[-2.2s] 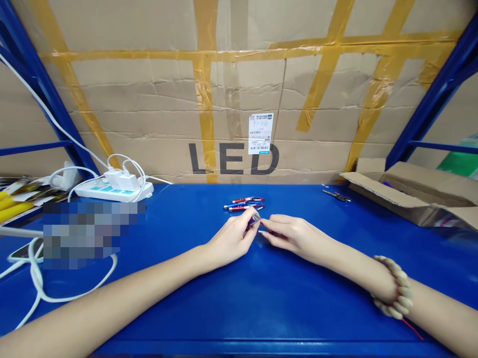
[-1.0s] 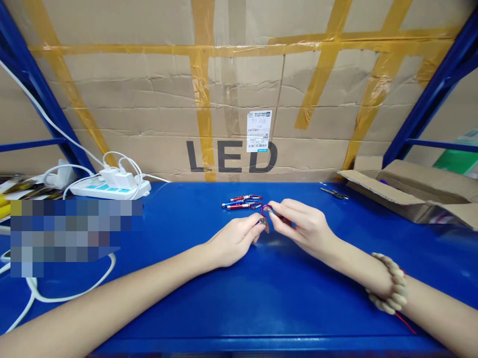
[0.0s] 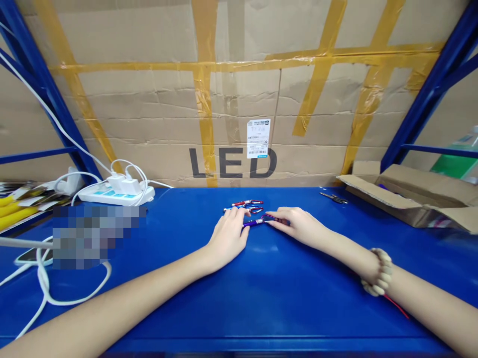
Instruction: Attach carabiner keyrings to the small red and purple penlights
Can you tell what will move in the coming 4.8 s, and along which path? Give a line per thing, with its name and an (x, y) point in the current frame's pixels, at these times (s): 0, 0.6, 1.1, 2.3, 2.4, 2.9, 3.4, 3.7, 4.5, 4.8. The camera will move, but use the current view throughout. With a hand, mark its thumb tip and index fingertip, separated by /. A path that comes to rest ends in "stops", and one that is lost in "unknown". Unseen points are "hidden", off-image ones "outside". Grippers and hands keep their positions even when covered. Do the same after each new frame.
purple penlight with carabiner: (255, 222) (250, 220) (249, 216) stops
red penlight with carabiner: (243, 203) (243, 203) (243, 203) (243, 203) (243, 203) (243, 203) (225, 205) (231, 203) (235, 205) hidden
red penlight with carabiner: (247, 212) (247, 212) hidden hidden hidden (227, 214) (230, 218) stops
left hand: (248, 226)/(252, 218) (249, 220)/(253, 207) (241, 216)/(244, 212) (241, 216)/(234, 214) (235, 213)/(231, 215) (232, 211)/(227, 203) (228, 222)/(221, 220) (234, 214)/(227, 208) (236, 215)/(239, 209) (239, 217)/(242, 208)

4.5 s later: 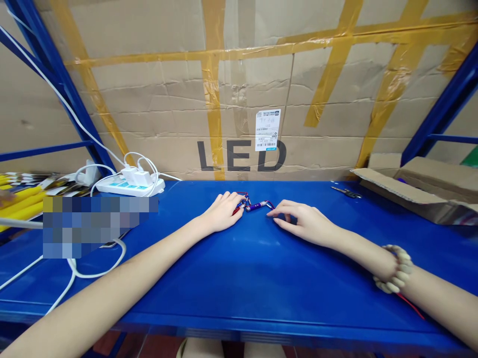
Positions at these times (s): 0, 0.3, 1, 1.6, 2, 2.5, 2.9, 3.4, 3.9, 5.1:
purple penlight with carabiner: (255, 206) (254, 207) (257, 207) (244, 205) hidden hidden hidden (268, 225) (272, 223) (277, 215)
red penlight with carabiner: (243, 197) hidden hidden hidden hidden (193, 204) stops
red penlight with carabiner: (237, 210) (239, 210) (221, 209) (204, 209) (195, 209) (197, 210) (198, 209) (203, 205) stops
left hand: (244, 207)/(247, 201) (247, 209)/(250, 201) (258, 217)/(254, 217) (243, 205)/(243, 197) (215, 201)/(217, 200) (214, 205)/(214, 208) (214, 208)/(217, 212) (267, 225)/(265, 222) (267, 214)/(266, 214) (252, 197)/(259, 206)
right hand: (276, 220)/(268, 219) (277, 219)/(268, 219) (276, 220)/(268, 219) (276, 220)/(268, 221) (276, 221)/(269, 222) (276, 221)/(268, 221) (276, 221)/(268, 222) (270, 229)/(261, 212) (270, 227)/(264, 224) (271, 219)/(264, 215)

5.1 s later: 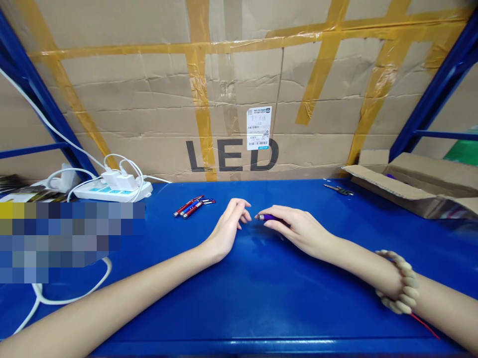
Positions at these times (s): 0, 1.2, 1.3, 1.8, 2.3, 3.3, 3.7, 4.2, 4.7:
purple penlight with carabiner: (270, 218) (269, 226) (268, 227) (268, 226) (268, 222) (267, 230) (268, 227) stops
right hand: (264, 222)/(257, 218) (261, 229)/(256, 228) (261, 230)/(256, 229) (261, 230)/(255, 227) (262, 228)/(253, 220) (261, 236)/(251, 227) (261, 232)/(251, 223) stops

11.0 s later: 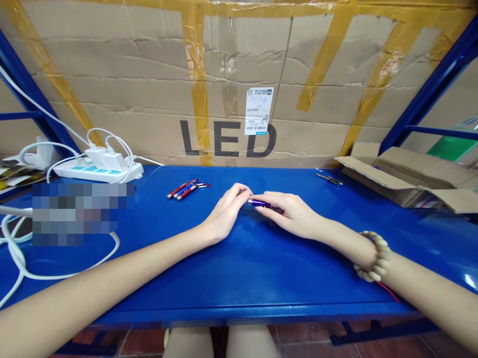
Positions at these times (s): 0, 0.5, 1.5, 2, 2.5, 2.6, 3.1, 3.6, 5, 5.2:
right hand: (260, 209)/(245, 201) (259, 212)/(246, 207) (256, 219)/(247, 211) (255, 221)/(249, 212) (256, 214)/(248, 208) (256, 213)/(248, 206) (256, 214)/(249, 208) (256, 213)/(248, 208) (257, 216)/(246, 209) (256, 217)/(247, 208)

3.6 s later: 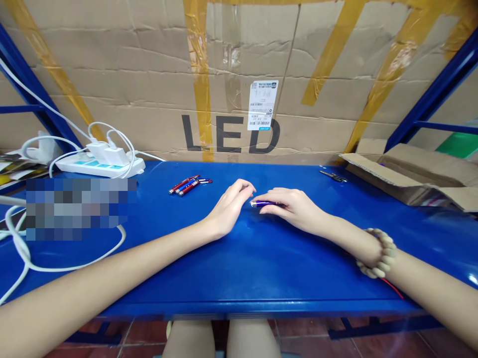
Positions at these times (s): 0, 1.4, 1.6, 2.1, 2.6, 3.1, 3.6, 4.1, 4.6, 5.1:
right hand: (259, 209)/(250, 204) (260, 212)/(249, 205) (259, 213)/(249, 204) (259, 215)/(248, 204) (259, 215)/(247, 204) (258, 216)/(250, 207) (259, 214)/(252, 208) (261, 209)/(251, 204) (259, 213)/(253, 208) (260, 219)/(254, 212)

